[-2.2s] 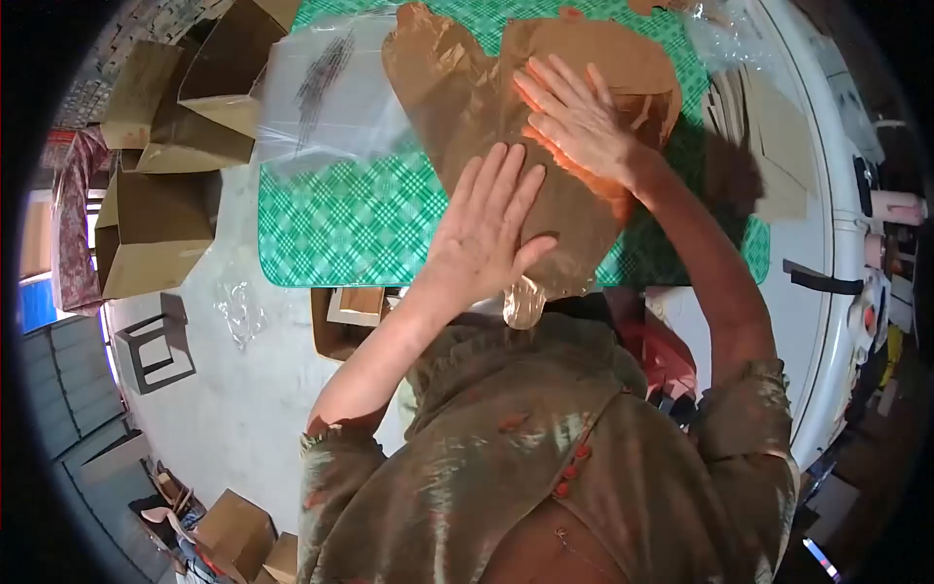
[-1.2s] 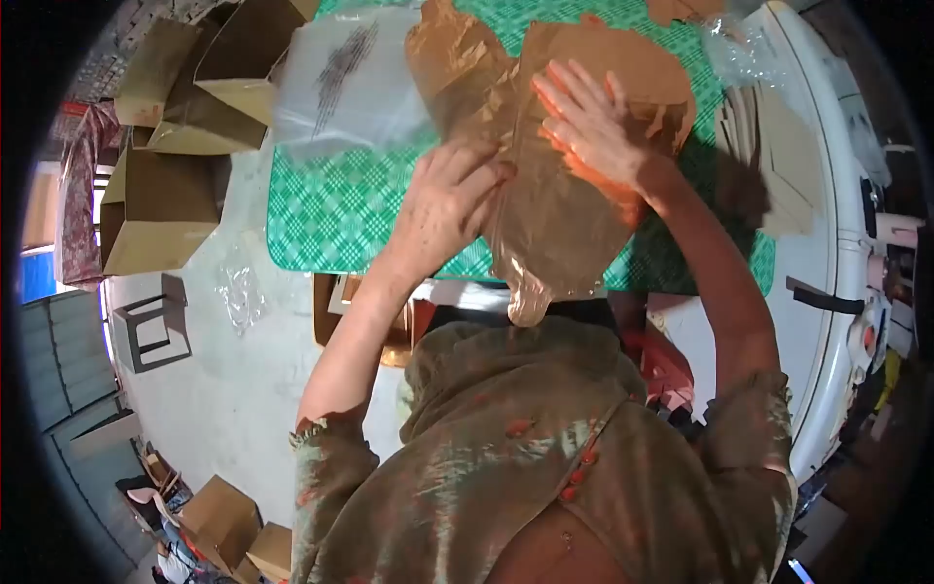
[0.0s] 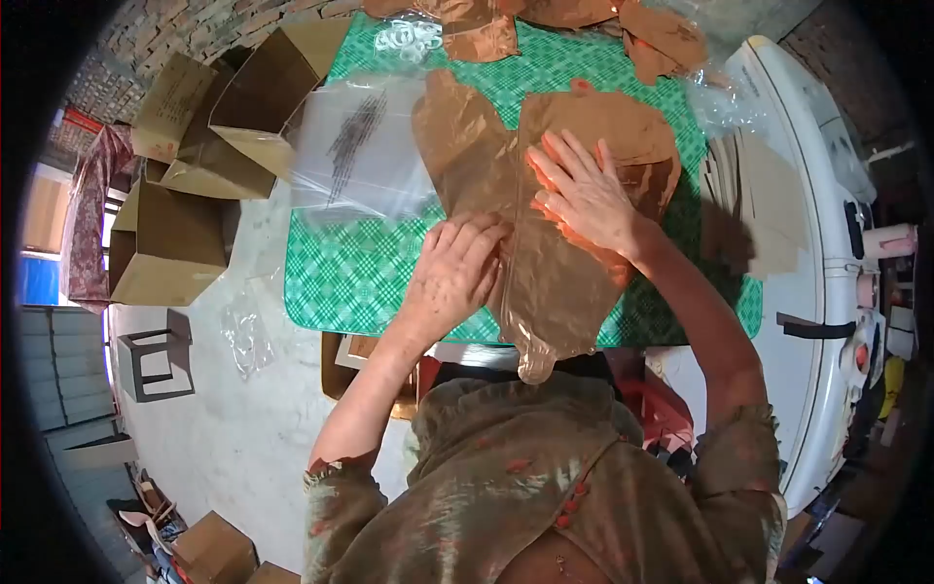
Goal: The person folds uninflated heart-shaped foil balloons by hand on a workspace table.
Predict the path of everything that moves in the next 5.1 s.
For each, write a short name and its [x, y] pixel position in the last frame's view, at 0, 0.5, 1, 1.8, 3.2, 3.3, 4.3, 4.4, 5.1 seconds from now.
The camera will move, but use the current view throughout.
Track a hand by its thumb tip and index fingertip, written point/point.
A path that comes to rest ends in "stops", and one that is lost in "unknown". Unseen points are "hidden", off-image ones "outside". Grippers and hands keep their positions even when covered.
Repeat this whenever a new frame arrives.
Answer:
copper heart-shaped foil balloon: [546, 213] [547, 212] [547, 212] [544, 209] [559, 219] [564, 220] [571, 223] stops
left hand: [494, 262]/[507, 233] [493, 267]/[511, 235] [493, 266]/[513, 234] [494, 266]/[514, 232] [492, 80]/[467, 101] [515, 74]/[493, 96] [512, 192]/[520, 156] [516, 197]/[522, 156] [526, 202]/[526, 159]
right hand: [542, 197]/[537, 150] [535, 197]/[532, 150] [529, 191]/[523, 145] [525, 204]/[523, 152] [524, 202]/[521, 151] [526, 203]/[523, 151] [542, 190]/[534, 162] [545, 193]/[537, 171] [550, 190]/[539, 181]

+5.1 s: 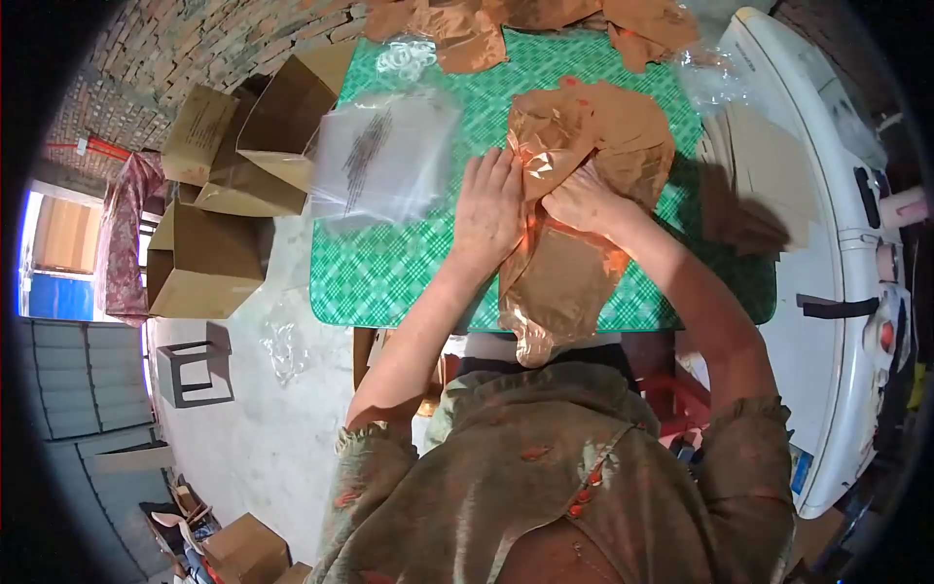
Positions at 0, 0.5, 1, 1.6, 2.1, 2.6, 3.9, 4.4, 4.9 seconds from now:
copper heart-shaped foil balloon: [569, 212] [571, 209] [570, 209] [570, 206] [573, 213] [569, 220] [584, 200] [578, 208] [577, 207]
left hand: [520, 198]/[515, 158] [521, 195]/[518, 156] [521, 192]/[522, 156] [523, 189]/[524, 152] [550, 173]/[527, 131] [572, 190]/[552, 137] [569, 192]/[557, 148] [571, 190]/[558, 144] [581, 159]/[572, 117]
right hand: [543, 185]/[534, 177] [597, 122]/[602, 97] [539, 174]/[532, 132] [545, 165]/[535, 126] [551, 168]/[538, 131] [555, 167]/[547, 136] [523, 384]/[499, 339] [573, 176]/[564, 138] [576, 178]/[574, 154]

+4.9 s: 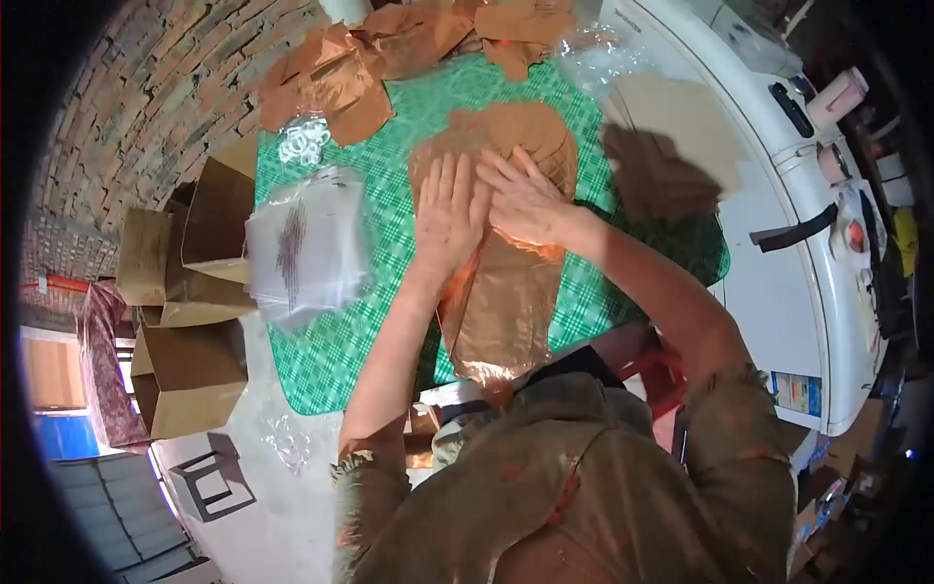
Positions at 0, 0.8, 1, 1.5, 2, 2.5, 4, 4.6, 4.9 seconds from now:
left hand: [483, 192]/[463, 154] [490, 202]/[471, 164] [489, 201]/[471, 165] [489, 206]/[472, 175] [491, 201]/[476, 165] [489, 201]/[474, 165] [490, 202]/[475, 165] [492, 202]/[473, 174] [490, 205]/[473, 177]
right hand: [488, 210]/[480, 185] [529, 115]/[542, 112] [518, 105]/[531, 103] [457, 81]/[459, 100] [521, 172]/[518, 159] [491, 149]/[488, 123] [498, 156]/[502, 128] [466, 173]/[470, 127] [461, 175]/[463, 132]

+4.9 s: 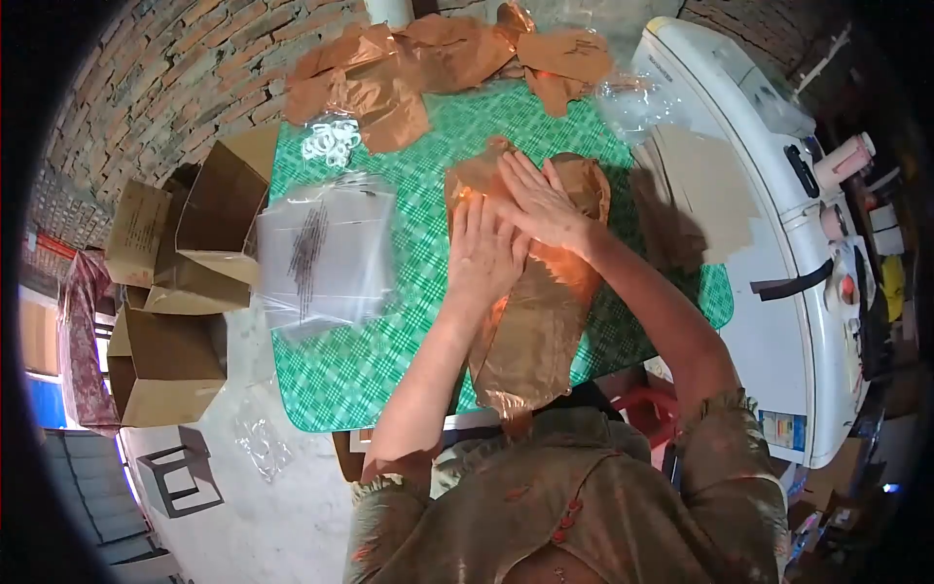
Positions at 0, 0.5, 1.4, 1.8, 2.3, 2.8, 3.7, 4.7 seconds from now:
left hand: [524, 236]/[509, 206] [526, 232]/[512, 193] [516, 221]/[500, 177] [514, 225]/[506, 189] [515, 227]/[506, 187] [520, 229]/[516, 195] stops
right hand: [499, 202]/[504, 159] [499, 195]/[500, 164] [506, 197]/[496, 165] [509, 176]/[504, 145] [525, 175]/[510, 144] [522, 185]/[504, 156] [562, 226]/[548, 203] [559, 151]/[563, 148]

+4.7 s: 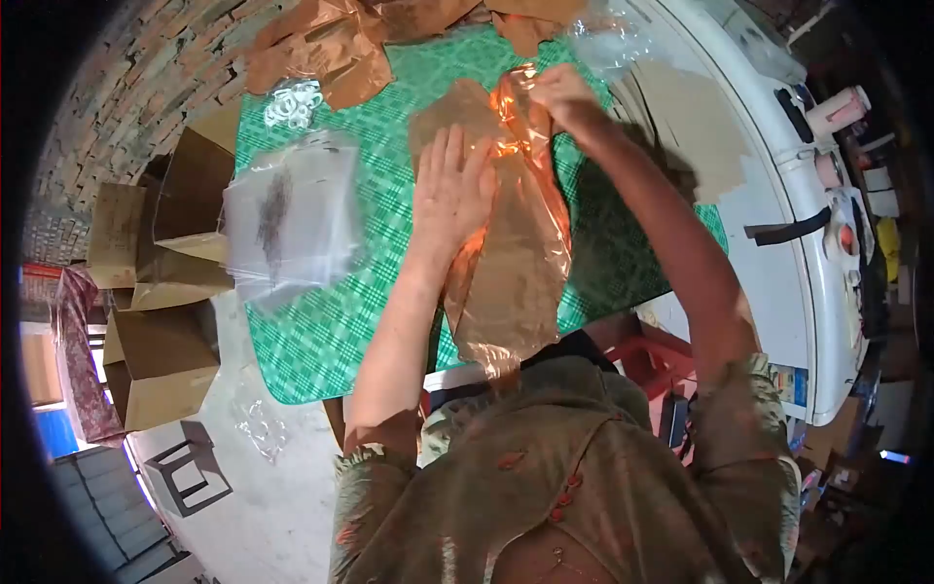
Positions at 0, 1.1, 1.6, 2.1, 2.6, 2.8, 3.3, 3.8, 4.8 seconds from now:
left hand: [490, 169]/[487, 137] [476, 183]/[460, 152] [483, 178]/[473, 147] [480, 187]/[460, 159] [489, 180]/[474, 133] [484, 183]/[470, 137] [481, 178]/[460, 160] [472, 166]/[464, 132] [512, 136]/[509, 118]
right hand: [529, 87]/[534, 85] [534, 204]/[522, 164] [510, 181]/[510, 135] [505, 185]/[501, 138] [498, 185]/[495, 136] [495, 191]/[489, 143] [489, 188]/[486, 141] [490, 192]/[491, 165] [486, 195]/[478, 162]

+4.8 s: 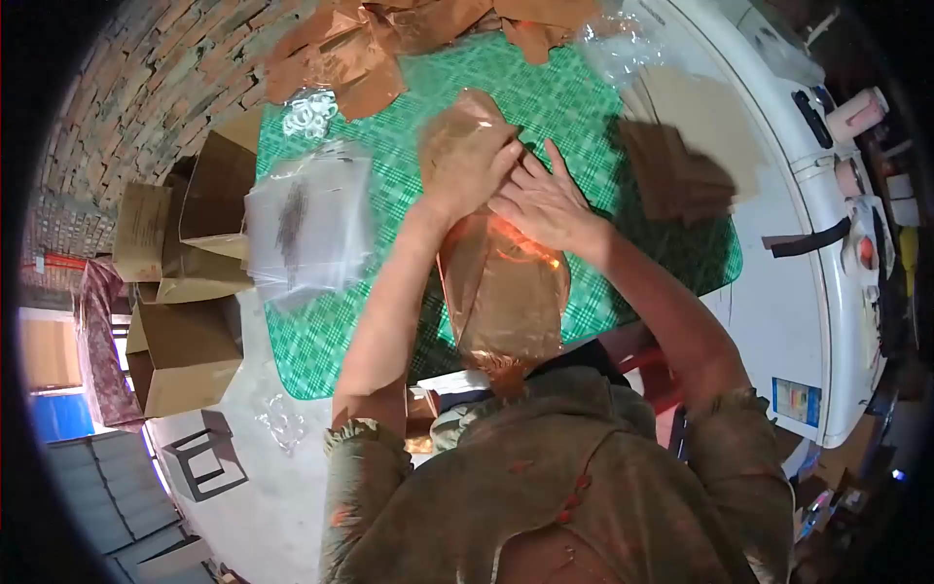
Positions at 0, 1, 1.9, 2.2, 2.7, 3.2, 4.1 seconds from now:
left hand: [516, 148]/[515, 129] [501, 148]/[497, 118] [501, 160]/[504, 120] [491, 152]/[504, 113] [528, 225]/[538, 186] [524, 222]/[538, 183] [523, 227]/[534, 190]
right hand: [493, 205]/[486, 172] [546, 270]/[562, 202] [545, 272]/[536, 228] [544, 271]/[535, 232] [542, 274]/[533, 230] [537, 284]/[532, 235] [500, 157]/[485, 147]

